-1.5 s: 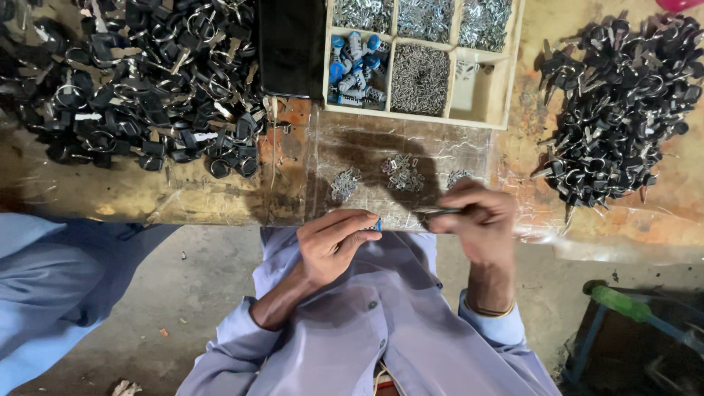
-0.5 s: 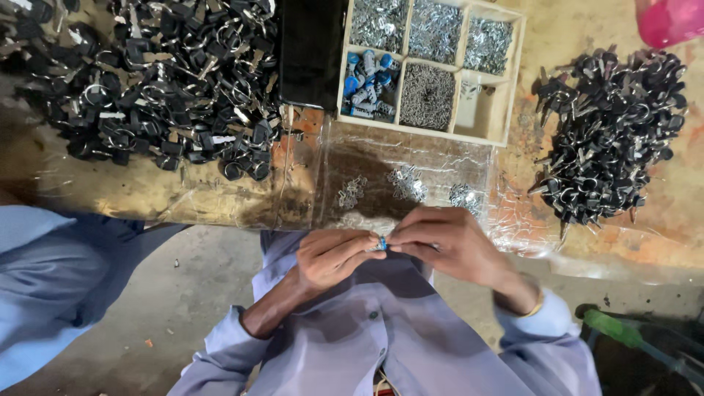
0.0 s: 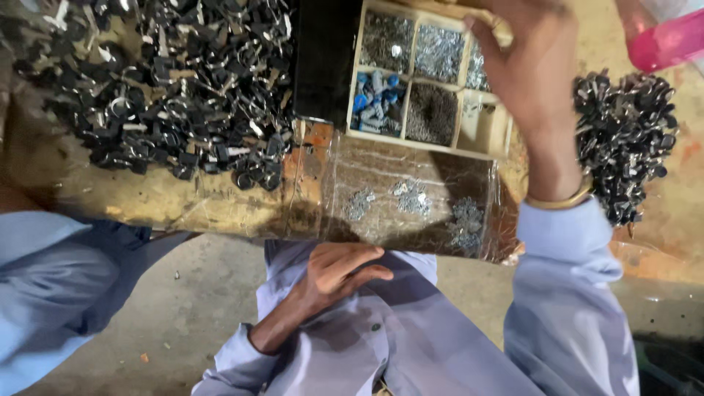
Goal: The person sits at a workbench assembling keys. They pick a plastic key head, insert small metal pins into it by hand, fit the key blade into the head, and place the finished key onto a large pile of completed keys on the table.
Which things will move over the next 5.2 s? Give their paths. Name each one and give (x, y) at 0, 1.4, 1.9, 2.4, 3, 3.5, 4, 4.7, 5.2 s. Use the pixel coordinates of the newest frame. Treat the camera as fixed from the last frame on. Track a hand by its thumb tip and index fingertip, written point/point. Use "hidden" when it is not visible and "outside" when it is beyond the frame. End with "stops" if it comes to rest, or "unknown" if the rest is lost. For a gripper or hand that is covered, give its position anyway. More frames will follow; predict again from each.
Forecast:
black-headed keys on a ring: hidden (568, 177) (489, 171) (461, 179) (459, 166) stops
left hand: (387, 277)/(377, 252) (390, 130)/(384, 119) (415, 132)/(409, 116) (421, 126)/(423, 112) (412, 124)/(416, 103) (413, 126)/(416, 103) (410, 124)/(415, 103) (412, 132)/(413, 113) (414, 130)/(414, 114)

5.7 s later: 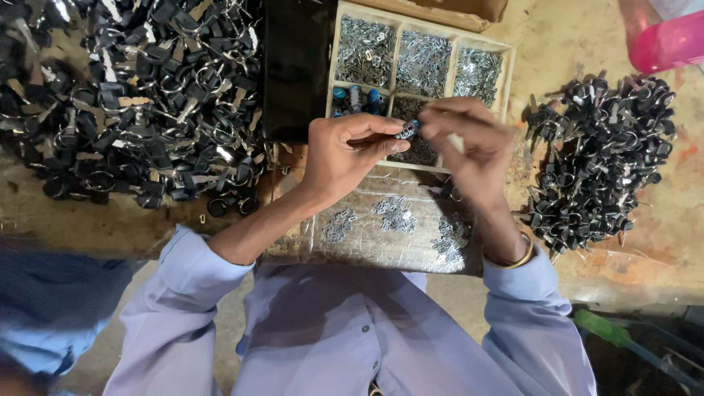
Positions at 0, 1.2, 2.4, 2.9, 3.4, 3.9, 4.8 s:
right hand: (424, 130)/(425, 120) (415, 138)/(413, 126) (432, 120)/(436, 114) (418, 134)/(413, 122) (426, 121)/(433, 117) (419, 125)/(420, 124) (421, 134)/(418, 126)

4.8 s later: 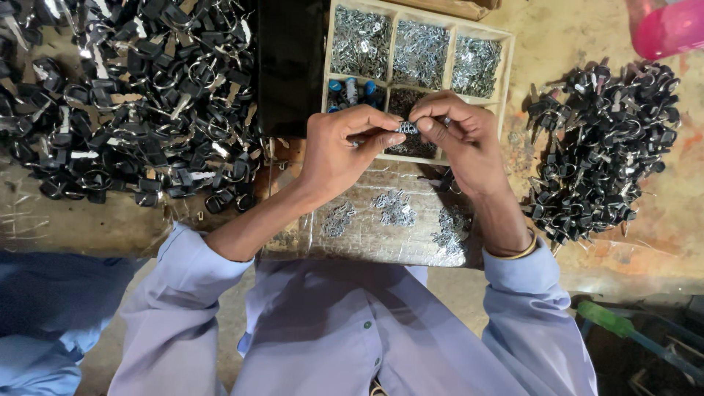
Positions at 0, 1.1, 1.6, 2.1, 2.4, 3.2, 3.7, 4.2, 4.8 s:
blue-capped lock cylinder: (407, 128) (400, 132) (400, 152) (361, 265) (357, 267) (360, 256) (366, 253) (358, 253) (365, 248)
left hand: (398, 138)/(395, 125) (389, 143)/(388, 130) (385, 163)/(382, 152) (354, 274)/(351, 254) (352, 275)/(349, 259) (354, 265)/(351, 249) (359, 264)/(358, 253) (353, 264)/(349, 250) (358, 260)/(353, 247)
right hand: (420, 127)/(416, 118) (444, 186)/(448, 178) (416, 262)/(426, 243) (408, 276)/(436, 244) (405, 272)/(431, 236) (391, 265)/(394, 255) (377, 266)/(381, 258) (409, 264)/(416, 257) (380, 257)/(382, 242)

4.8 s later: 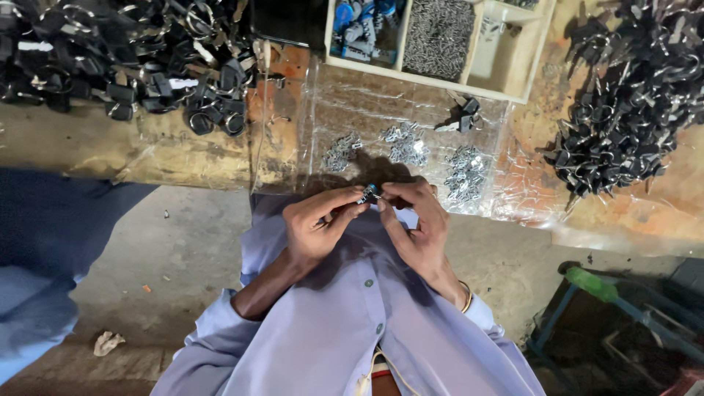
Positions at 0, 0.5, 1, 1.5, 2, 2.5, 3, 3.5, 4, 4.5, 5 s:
blue-capped lock cylinder: (368, 194) (343, 188) (350, 192) (361, 189) (342, 189) (356, 192) (370, 191) (366, 194) (360, 190) (369, 192) (371, 192)
left hand: (360, 206)/(356, 192) (337, 200)/(333, 186) (342, 204)/(339, 190) (350, 201)/(349, 187) (329, 201)/(330, 188) (344, 204)/(345, 189) (358, 204)/(359, 190) (353, 204)/(353, 192) (356, 207)/(349, 188) (363, 205)/(359, 188) (356, 206)/(361, 194)
right hand: (384, 204)/(388, 187) (370, 183)/(374, 158) (377, 214)/(380, 203) (373, 198)/(378, 184) (365, 179)/(375, 151) (392, 209)/(394, 203) (378, 206)/(387, 196) (386, 195)/(398, 175) (395, 213)/(399, 203) (399, 200)/(402, 194) (375, 209)/(384, 200)

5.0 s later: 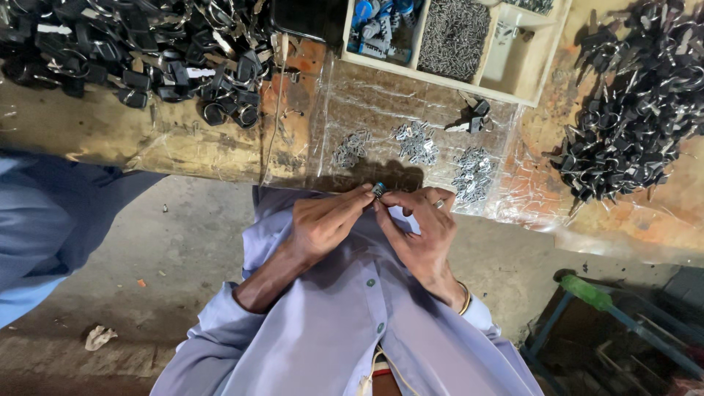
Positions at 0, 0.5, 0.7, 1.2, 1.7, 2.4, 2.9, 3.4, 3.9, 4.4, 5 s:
blue-capped lock cylinder: (377, 190) (379, 197) (373, 192) (376, 189) (378, 195) (381, 204) (373, 208) (451, 144) hidden hidden hidden
black-headed keys on a ring: (473, 118) (473, 118) (473, 118) (473, 118) (473, 118) (426, 201) (413, 214) (483, 170) hidden hidden hidden
black-headed keys on a ring: hidden hidden hidden hidden hidden hidden hidden hidden hidden (580, 157) (474, 136)
left hand: (361, 204)/(367, 192) (366, 208)/(369, 192) (362, 203)/(363, 185) (362, 204)/(365, 190) (376, 225)/(385, 213) (375, 207)/(377, 192) (367, 208)/(337, 204) (378, 252)/(357, 236) (365, 226)/(353, 213) (378, 104)/(367, 100) (384, 20)/(396, 8)
right hand: (380, 207)/(390, 198) (403, 216)/(416, 199) (403, 214)/(409, 206) (381, 207)/(394, 195) (387, 219)/(400, 203) (421, 211)/(434, 198) (399, 218)/(403, 207) (499, 180)/(484, 161) (574, 140)/(596, 127) (606, 146)/(598, 136) (467, 141)/(462, 124)

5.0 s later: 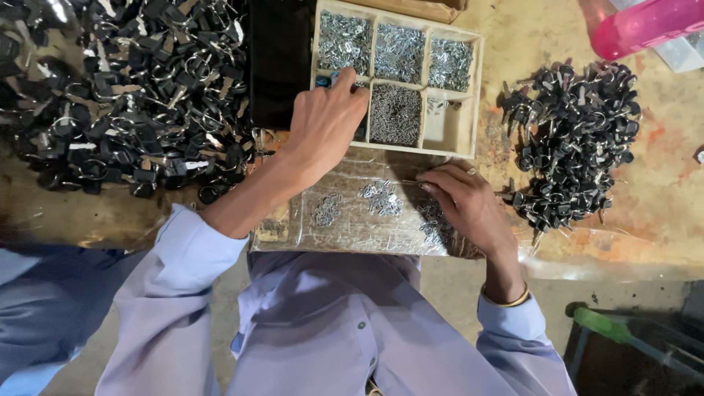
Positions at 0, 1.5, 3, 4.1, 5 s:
left hand: (343, 103)/(352, 93) (384, 125)/(386, 102) (389, 130)/(387, 110) (389, 131)/(389, 115) (388, 132)/(386, 116)
right hand: (429, 188)/(422, 175) (412, 114)/(412, 105) (402, 124)/(400, 114) (413, 117)/(411, 102) (400, 123)/(399, 114)

